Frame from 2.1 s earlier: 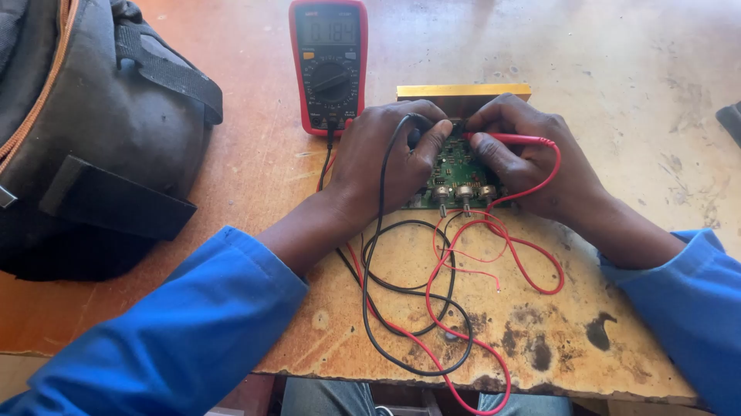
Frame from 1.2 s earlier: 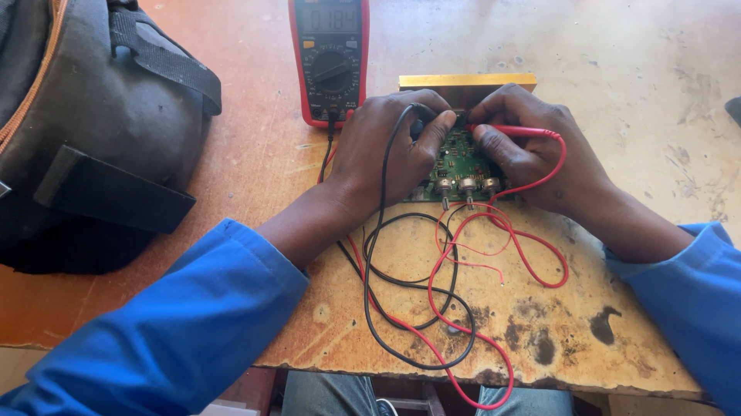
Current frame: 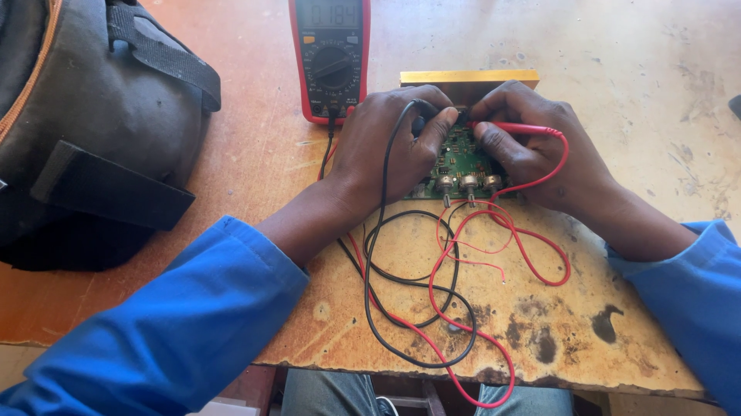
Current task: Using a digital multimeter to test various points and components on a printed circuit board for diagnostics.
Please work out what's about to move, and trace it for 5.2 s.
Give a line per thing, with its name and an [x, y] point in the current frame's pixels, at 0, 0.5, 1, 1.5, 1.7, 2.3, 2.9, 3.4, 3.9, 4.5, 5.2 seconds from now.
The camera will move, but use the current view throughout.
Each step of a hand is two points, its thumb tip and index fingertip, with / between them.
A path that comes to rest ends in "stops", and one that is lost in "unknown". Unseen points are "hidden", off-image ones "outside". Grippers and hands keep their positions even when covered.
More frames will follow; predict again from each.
black multimeter probe: [431, 111] [431, 111] [432, 111] [424, 90] [426, 89] [445, 103] stops
red multimeter probe: [515, 128] [516, 128] [516, 127] [528, 101] [542, 85] [525, 98] stops
left hand: [451, 99]/[456, 107] [453, 100]/[457, 106] [454, 101]/[459, 107] [451, 85]/[439, 96] [456, 88]/[439, 99] [478, 111]/[462, 115] [480, 111]/[468, 115] stops
right hand: [478, 127]/[475, 117] [477, 128]/[473, 117] [478, 128]/[475, 117] [492, 103]/[488, 107] [504, 82]/[505, 115] [485, 98]/[484, 122] [488, 96]/[483, 122] [484, 95]/[479, 121] stops

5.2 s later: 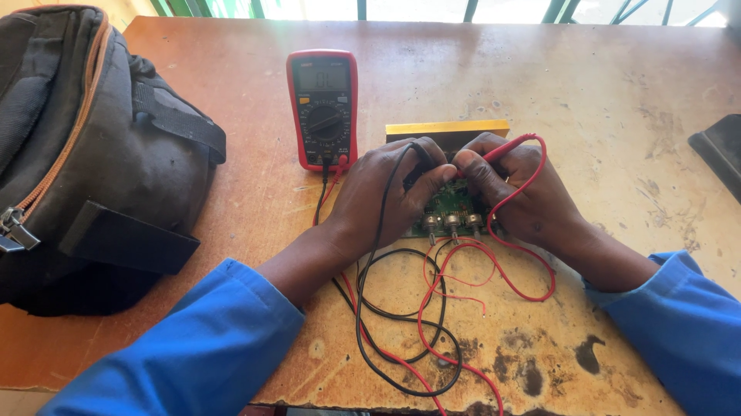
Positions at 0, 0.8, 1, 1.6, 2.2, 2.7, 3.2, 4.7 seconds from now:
green circuit board with gold heatsink: [448, 184] [448, 184] [448, 184] [448, 184] [448, 184] [448, 184] [448, 184] [439, 160]
black multimeter probe: [425, 156] [425, 156] [425, 156] [425, 157] [424, 156] [424, 156] [425, 157] [373, 116]
red multimeter probe: [496, 153] [498, 152] [497, 151] [497, 153] [496, 154] [496, 154] [495, 154] [543, 129]
left hand: [453, 163]/[448, 169] [452, 163]/[447, 169] [452, 163]/[446, 169] [452, 164]/[447, 169] [452, 163]/[447, 168] [452, 163]/[447, 168] [452, 166]/[447, 169] [394, 105]/[395, 120]
right hand: [457, 151]/[455, 171] [458, 150]/[456, 171] [458, 150]/[455, 173] [456, 151]/[454, 171] [455, 154]/[453, 172] [456, 153]/[453, 173] [457, 151]/[453, 171] [509, 110]/[504, 116]

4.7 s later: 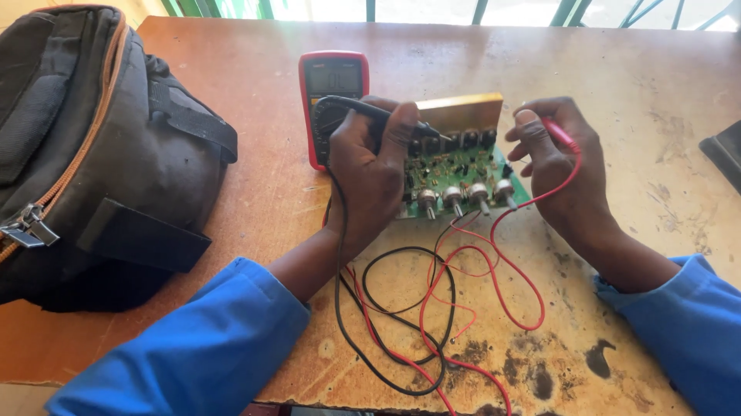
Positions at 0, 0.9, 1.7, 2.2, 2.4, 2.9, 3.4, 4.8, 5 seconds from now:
green circuit board with gold heatsink: [452, 162] [529, 139] [450, 155] [472, 167] stops
black multimeter probe: [388, 118] [416, 134] [358, 109] [396, 125] [386, 112] [419, 139] [420, 152] [418, 164] [417, 165]
red multimeter probe: [556, 133] [642, 99] [485, 193] [524, 172] [550, 134] [521, 154] [521, 159] stops
left hand: [409, 107]/[409, 122] [444, 130]/[455, 143] [385, 105]/[384, 135] [410, 130]/[396, 149] [410, 113]/[398, 135] [448, 139]/[447, 127] [447, 141]/[449, 142] [445, 150]/[443, 156] [443, 149]/[441, 156]
right hand: [522, 113]/[517, 119] [591, 77]/[597, 76] [449, 229]/[451, 181] [492, 175]/[477, 171] [544, 114]/[519, 106] [488, 155]/[488, 145] [488, 158]/[484, 148] [488, 159]/[479, 154] [488, 159]/[481, 154]

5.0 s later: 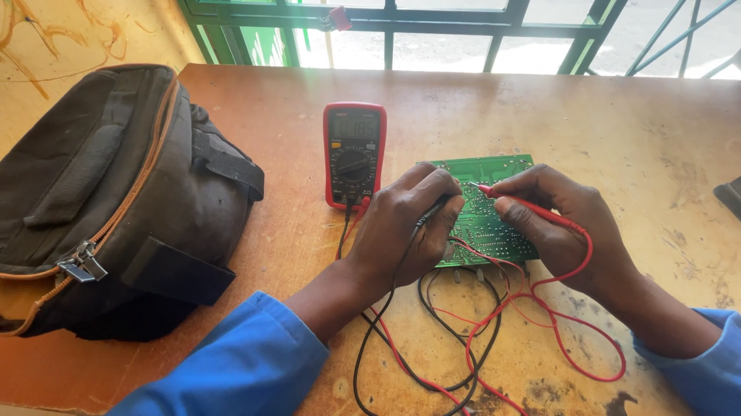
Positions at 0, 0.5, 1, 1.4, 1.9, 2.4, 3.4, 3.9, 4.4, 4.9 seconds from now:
black multimeter probe: [432, 210] [433, 210] [433, 211] [433, 210] [404, 190] [412, 194] [416, 199] stops
red multimeter probe: [530, 208] [526, 210] [526, 210] [526, 212] [518, 207] [507, 210] stops
left hand: [457, 197]/[455, 203] [458, 198]/[454, 205] [456, 197]/[452, 203] [455, 198]/[451, 204] [426, 173]/[429, 184] [431, 181]/[429, 196] [436, 186]/[430, 200] stops
right hand: [500, 205]/[493, 199] [496, 207]/[491, 199] [496, 208]/[487, 200] [496, 208]/[487, 198] [491, 208]/[483, 191] [484, 215]/[470, 193] stops

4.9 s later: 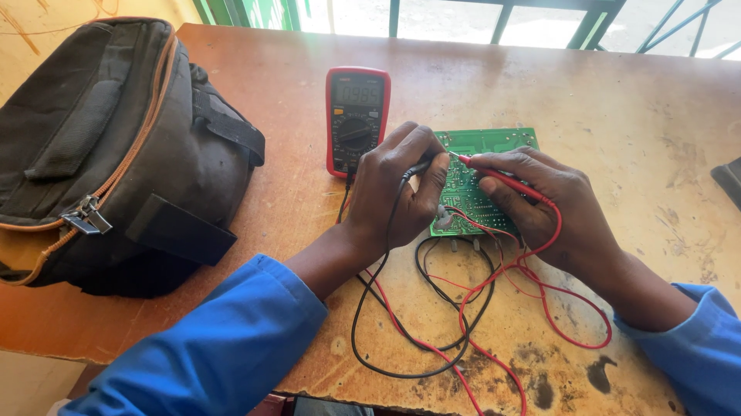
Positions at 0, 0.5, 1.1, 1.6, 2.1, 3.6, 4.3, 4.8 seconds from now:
black multimeter probe: [419, 168] [419, 168] [420, 168] [425, 174] [447, 181] [445, 172] stops
red multimeter probe: [506, 181] [506, 181] [505, 181] [556, 147] [570, 170] [546, 184] stops
left hand: [440, 156]/[434, 168] [442, 155]/[433, 169] [442, 154]/[433, 168] [450, 159]/[448, 168] [474, 177]/[483, 158] stops
right hand: [483, 184]/[468, 162] [484, 185]/[468, 163] [484, 185]/[469, 162] [535, 141]/[522, 120] [527, 158]/[531, 153] [510, 172]/[511, 164] stops

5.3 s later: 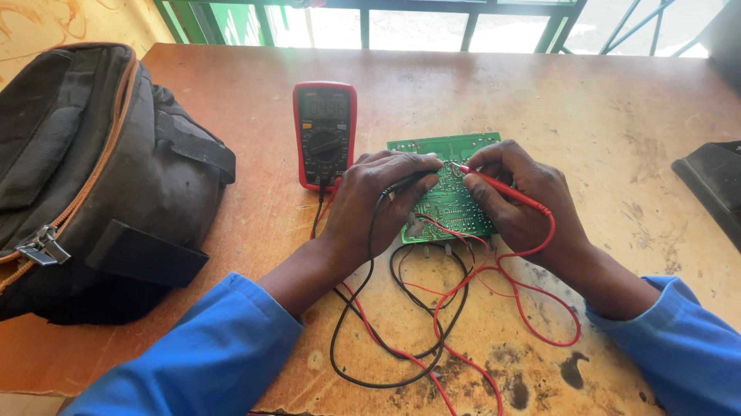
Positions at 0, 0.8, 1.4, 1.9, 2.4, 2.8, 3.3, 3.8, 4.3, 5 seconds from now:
black multimeter probe: [408, 180] [412, 186] [434, 175] [431, 173] [426, 168] [422, 166] [417, 168] [414, 175] [414, 182] [419, 178]
red multimeter probe: [505, 188] [530, 183] [529, 182] [525, 184] [526, 193] [528, 186] [530, 184] [533, 194] [538, 139] [531, 150]
left hand: [436, 180]/[441, 166] [443, 180]/[453, 164] [458, 173]/[467, 161] [464, 169]/[470, 158] [454, 163]/[460, 152] [454, 157]/[458, 143] [450, 165]/[460, 153] [452, 179]/[460, 166] [451, 187]/[457, 173] [459, 181]/[457, 173]
right hand: [471, 179]/[471, 169] [495, 168]/[497, 163] [496, 168]/[497, 164] [492, 169]/[495, 162] [488, 177]/[493, 168] [492, 169]/[499, 160] [498, 167]/[502, 161] [494, 181]/[498, 170] [508, 140]/[497, 148] [497, 157]/[488, 158]

